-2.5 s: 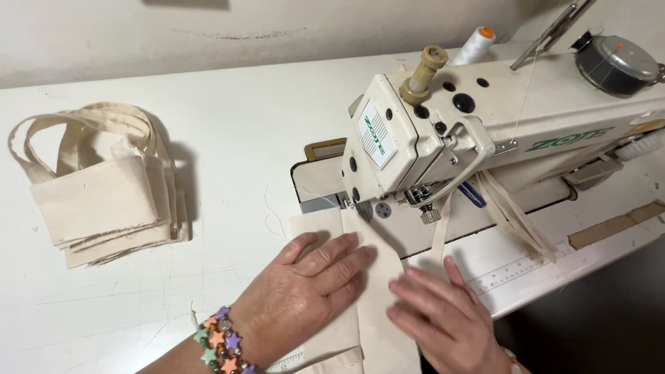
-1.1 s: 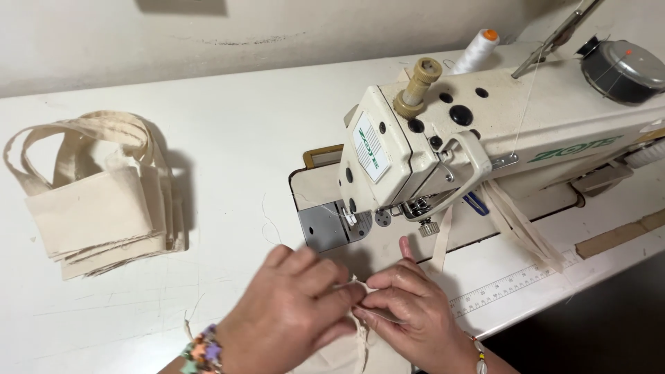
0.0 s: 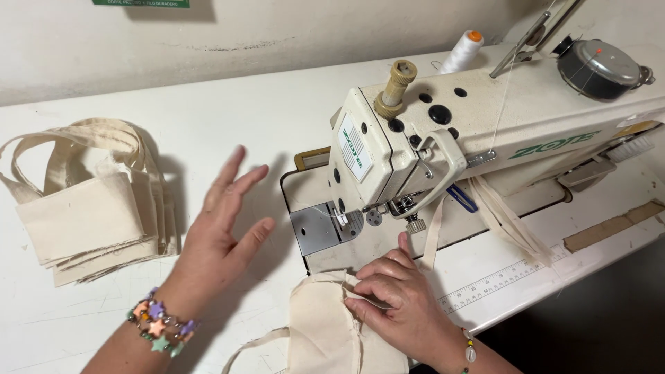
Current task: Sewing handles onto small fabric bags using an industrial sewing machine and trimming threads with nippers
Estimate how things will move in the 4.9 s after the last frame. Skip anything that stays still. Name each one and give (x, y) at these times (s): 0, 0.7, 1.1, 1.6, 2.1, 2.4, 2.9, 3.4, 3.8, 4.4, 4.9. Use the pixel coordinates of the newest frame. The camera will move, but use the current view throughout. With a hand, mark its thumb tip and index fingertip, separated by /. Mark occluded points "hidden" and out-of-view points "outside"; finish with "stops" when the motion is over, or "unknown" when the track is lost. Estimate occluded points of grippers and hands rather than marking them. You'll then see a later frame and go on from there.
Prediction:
small cream fabric bag with handles: (338, 330) (355, 325) (351, 322) (347, 327) (349, 322) (348, 320) (353, 321) (339, 330) (342, 327) (345, 313) (348, 316)
blue-handled thread nippers: (462, 198) (455, 191) (473, 200) (365, 271) (362, 265) (475, 185) (484, 204) stops
left hand: (264, 223)/(268, 177) (339, 276)/(346, 270) (336, 265)/(340, 262) (336, 265)/(335, 262) (325, 259)/(334, 252) (219, 187)/(232, 160) (348, 315)/(326, 262) (342, 294)/(324, 295) (337, 293)/(313, 277) (337, 290)/(333, 276) (336, 289)/(333, 284)
right hand: (345, 301)/(359, 297) (444, 201)/(465, 188) (488, 214)/(478, 201) (366, 286)/(379, 260) (372, 265)/(381, 261) (466, 195)/(485, 188) (435, 228)/(430, 226) (349, 303)/(372, 287) (358, 298)/(378, 290) (370, 288)/(383, 285) (382, 283)/(400, 294)

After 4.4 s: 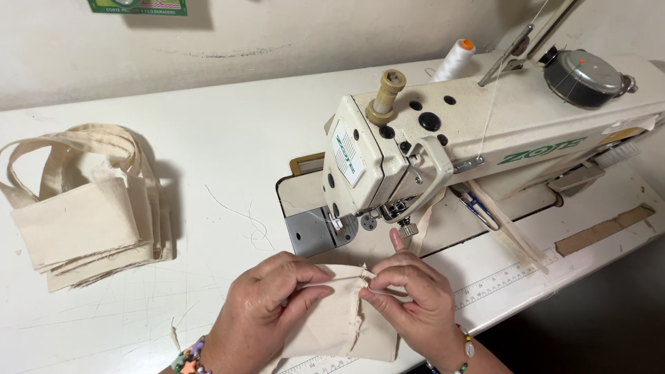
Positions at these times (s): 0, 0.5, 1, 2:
small cream fabric bag with handles: (338, 315) (341, 318) (375, 323) (326, 311)
left hand: (330, 292)/(326, 278) (329, 291)/(326, 286) (361, 356)/(371, 338) (321, 265)/(337, 254)
right hand: (363, 290)/(375, 287) (374, 286)/(392, 295) (386, 300)/(407, 310) (340, 316)/(344, 310)

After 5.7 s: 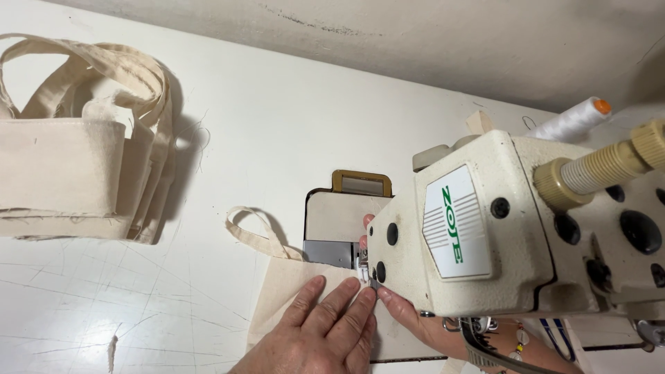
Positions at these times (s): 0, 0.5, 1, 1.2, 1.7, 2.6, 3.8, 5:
small cream fabric bag with handles: (296, 306) (292, 305) (294, 301) (295, 304) (297, 299) (295, 303) (312, 308) (317, 315)
left hand: (361, 340)/(372, 318) (356, 338)/(369, 318) (353, 340)/(369, 314) (351, 343)/(367, 317) (349, 337)/(366, 309) (352, 344)/(367, 318) (356, 369)/(353, 349) outside

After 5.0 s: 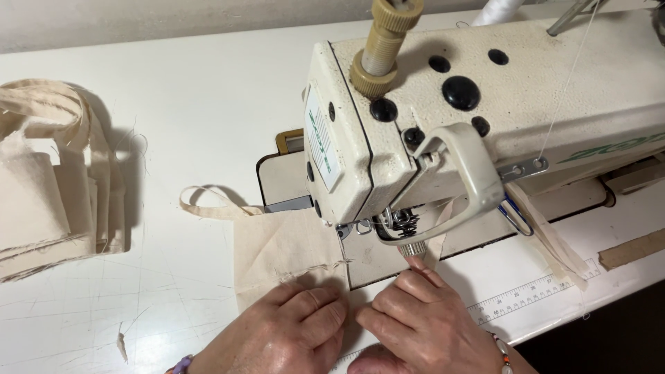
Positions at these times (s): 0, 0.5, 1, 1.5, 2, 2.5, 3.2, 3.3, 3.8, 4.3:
small cream fabric bag with handles: (291, 266) (290, 267) (290, 265) (291, 264) (292, 265) (291, 265) (285, 241) (284, 238) (280, 228) (278, 223)
left hand: (344, 325)/(346, 321) (341, 315)/(338, 313) (348, 327)/(343, 320) (348, 330)/(350, 303) (346, 326)/(345, 310) (344, 325)/(345, 317) (340, 306)/(343, 279) (339, 306)/(342, 277) (337, 307)/(339, 271) (336, 304)/(338, 260)
right hand: (346, 362)/(364, 317) (355, 356)/(347, 324) (356, 352)/(349, 323) (370, 317)/(357, 314) (371, 311)/(361, 313) (372, 309)/(362, 314) (358, 349)/(351, 300) (363, 362)/(352, 301) (357, 358)/(352, 302) (357, 356)/(352, 301)

